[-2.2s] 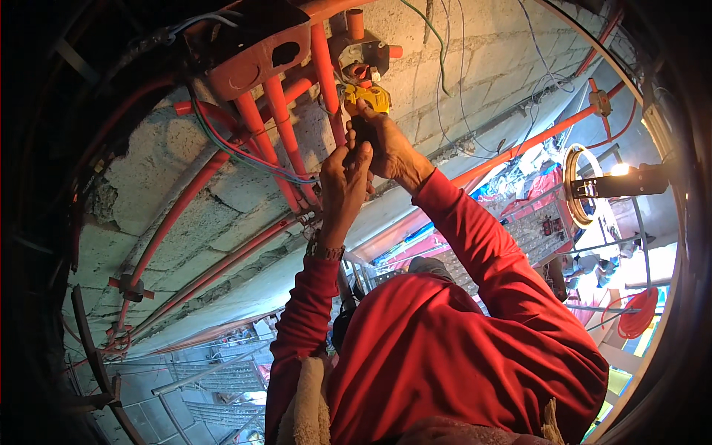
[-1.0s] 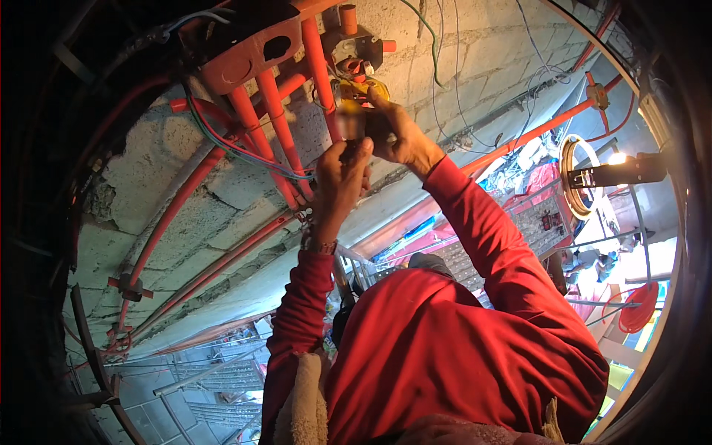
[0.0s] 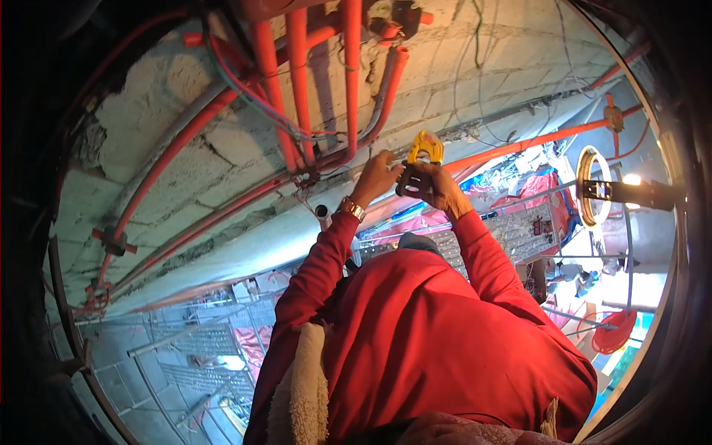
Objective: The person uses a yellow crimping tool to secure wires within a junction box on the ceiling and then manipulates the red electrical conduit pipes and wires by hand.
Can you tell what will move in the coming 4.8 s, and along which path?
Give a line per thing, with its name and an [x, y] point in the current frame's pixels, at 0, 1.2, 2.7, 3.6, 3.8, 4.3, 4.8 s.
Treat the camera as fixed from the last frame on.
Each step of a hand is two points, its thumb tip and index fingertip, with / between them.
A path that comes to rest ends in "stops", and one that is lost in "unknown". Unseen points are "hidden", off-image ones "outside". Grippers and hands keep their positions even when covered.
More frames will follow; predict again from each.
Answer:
yellow pipe cutter with black handles: [423, 158] [344, 82] [335, 70] [326, 69] stops
left hand: [399, 168]/[392, 156] [350, 124]/[348, 124] [334, 127]/[331, 131] [346, 86]/[344, 90] [347, 80]/[345, 82] [348, 82]/[348, 82] [349, 87]/[349, 84]
right hand: [417, 163]/[407, 165] [348, 121]/[338, 100] [319, 89]/[333, 96] [326, 101]/[328, 94] [329, 98]/[335, 98] [325, 105]/[326, 97] [333, 110]/[324, 105]

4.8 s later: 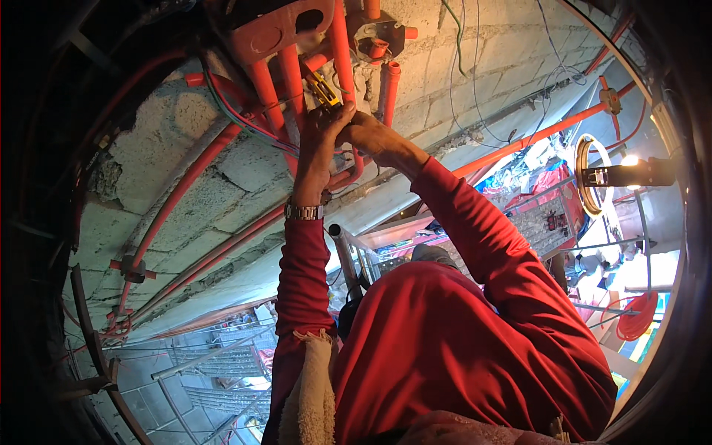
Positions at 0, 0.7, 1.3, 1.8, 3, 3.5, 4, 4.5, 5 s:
left hand: [348, 108]/[348, 104] [350, 111]/[345, 106] [346, 109]/[348, 109] [327, 105]/[337, 98] [362, 112]/[347, 101] [357, 111]/[347, 106] stops
right hand: [335, 131]/[327, 127] [335, 136]/[327, 122] [337, 128]/[334, 127] [338, 134]/[331, 119] [342, 137]/[336, 120] [340, 133]/[335, 121] [338, 126]/[343, 116] [340, 139]/[329, 119] [338, 125]/[340, 120]

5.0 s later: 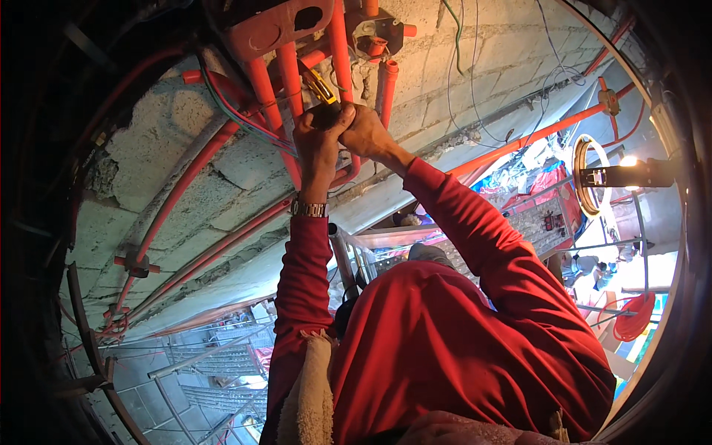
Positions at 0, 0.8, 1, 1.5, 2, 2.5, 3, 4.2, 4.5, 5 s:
left hand: [349, 109]/[343, 114] [349, 111]/[339, 115] [349, 112]/[339, 116] [350, 113]/[341, 113] [343, 115]/[334, 107] [338, 110]/[337, 105] [344, 109]/[339, 108] [318, 120]/[326, 110] [330, 127]/[328, 116] [254, 150]/[242, 142]
right hand: [334, 124]/[336, 119] [337, 124]/[336, 118] [338, 128]/[337, 121] [334, 127]/[328, 122] [337, 122]/[342, 114] [333, 115]/[347, 97] [327, 129]/[332, 106] [315, 114]/[318, 114] [313, 117]/[332, 113] [313, 122]/[322, 123]

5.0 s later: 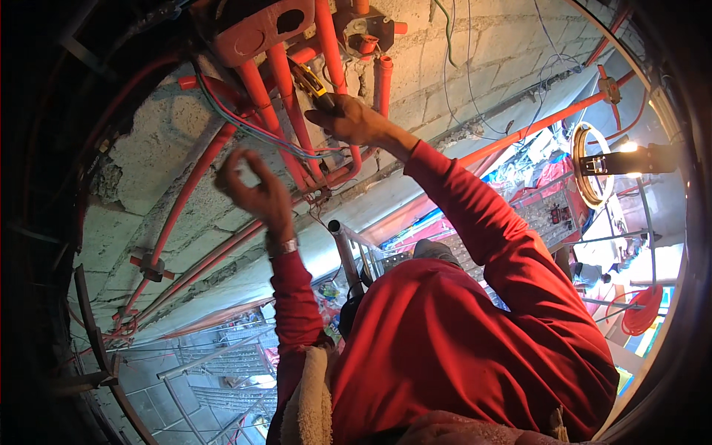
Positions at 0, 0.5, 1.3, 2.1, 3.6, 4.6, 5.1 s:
yellow pipe cutter with black handles: [313, 86] [309, 101] [407, 190] [443, 220] [424, 214] [438, 219] [437, 210]
small metal junction box with red conduit stubs: [367, 33] [367, 33] [367, 33] [401, 125] [278, 295] hidden hidden
left hand: [250, 151]/[239, 144] [228, 128]/[218, 141] [323, 162]/[305, 150] [434, 126]/[431, 121] [318, 325]/[315, 320] [372, 294]/[362, 296] [373, 294]/[363, 295]
right hand: [309, 121]/[318, 122] [301, 124]/[307, 118] [403, 209]/[405, 211] [437, 236]/[436, 235] [429, 234]/[425, 233] [442, 233]/[439, 235] [440, 221]/[439, 225]

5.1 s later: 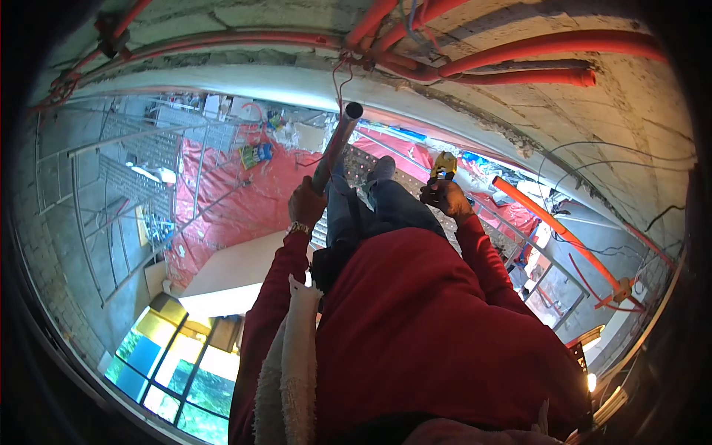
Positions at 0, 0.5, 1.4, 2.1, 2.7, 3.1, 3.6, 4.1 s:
yellow pipe cutter with black handles: [442, 174] [415, 148] [416, 168] [413, 157] [390, 131] [388, 145] [401, 141] [399, 145]
left hand: [322, 191]/[312, 184] [326, 191]/[307, 175] [308, 178]/[297, 177] [355, 154]/[351, 148] [368, 163]/[367, 155] [374, 173]/[375, 161] [380, 168]/[377, 156] [364, 141]/[361, 127]
right hand: [434, 185]/[429, 185] [408, 173]/[401, 167] [404, 186]/[401, 185] [403, 178]/[399, 175] [377, 167]/[368, 161] [374, 175]/[368, 162] [379, 181]/[375, 167] [382, 167]/[380, 159]

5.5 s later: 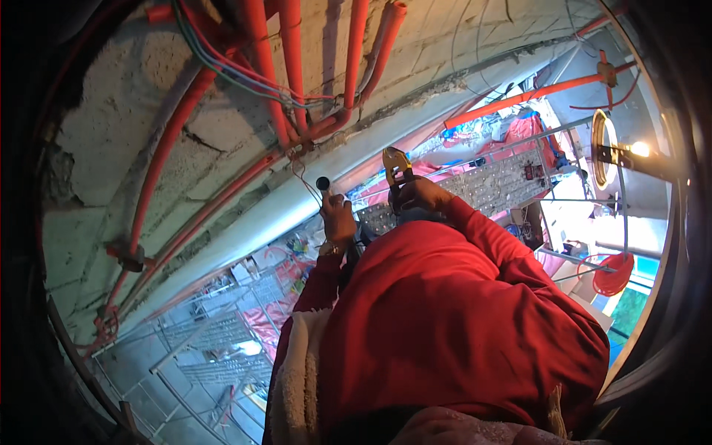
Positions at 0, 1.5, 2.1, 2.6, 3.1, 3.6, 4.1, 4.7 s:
yellow pipe cutter with black handles: [397, 171] [354, 102] [354, 88] [355, 84] [354, 82] [351, 86] [353, 84] [361, 88]
left hand: [349, 212]/[347, 206] [338, 123]/[333, 127] [354, 122]/[345, 119] [344, 124]/[338, 128] [338, 123]/[346, 126] [353, 118]/[340, 117] [351, 118]/[331, 113] [336, 104]/[348, 105]
right hand: [400, 201]/[394, 199] [358, 113]/[343, 118] [363, 85]/[335, 95] [372, 72]/[339, 88] [376, 65]/[337, 89] [358, 74]/[336, 94] [365, 73]/[335, 95] [376, 78]/[347, 100]

